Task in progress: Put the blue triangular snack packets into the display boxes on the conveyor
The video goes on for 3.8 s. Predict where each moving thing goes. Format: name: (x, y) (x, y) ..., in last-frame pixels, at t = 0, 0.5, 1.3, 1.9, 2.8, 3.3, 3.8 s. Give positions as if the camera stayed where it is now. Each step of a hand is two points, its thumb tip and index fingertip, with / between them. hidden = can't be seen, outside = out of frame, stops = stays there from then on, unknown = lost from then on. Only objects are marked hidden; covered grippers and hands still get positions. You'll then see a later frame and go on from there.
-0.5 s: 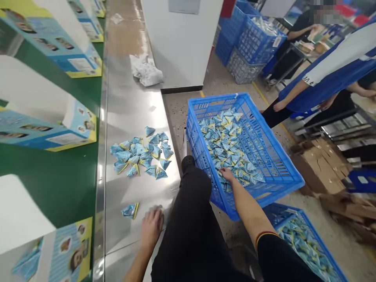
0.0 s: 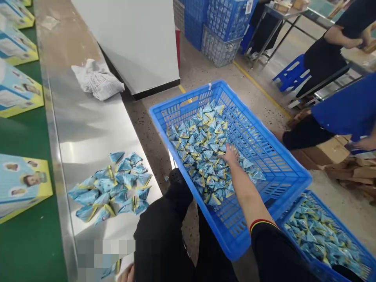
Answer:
blue triangular snack packets (small bunch): (110, 268) (110, 268) (110, 268) (120, 269) (113, 260) outside outside
handful of blue triangular snack packets: hidden (224, 165) (99, 202) hidden hidden hidden hidden
right hand: (219, 156)/(226, 145) (224, 171)/(222, 164) (104, 214)/(86, 201) (131, 189)/(137, 164) (206, 188)/(205, 182) (204, 189)/(205, 186) (206, 191)/(205, 187)

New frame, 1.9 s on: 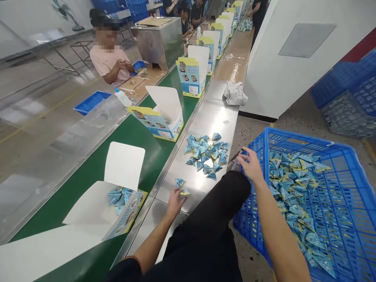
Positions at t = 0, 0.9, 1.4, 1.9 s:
blue triangular snack packets (small bunch): (182, 188) (181, 181) (170, 169) (187, 188)
left hand: (183, 196)/(183, 191) (181, 181)/(180, 177) (174, 164)/(169, 164) (186, 177)/(181, 175)
right hand: (238, 157)/(242, 149) (264, 205)/(260, 202) (259, 204)/(259, 205) (260, 208)/(256, 206)

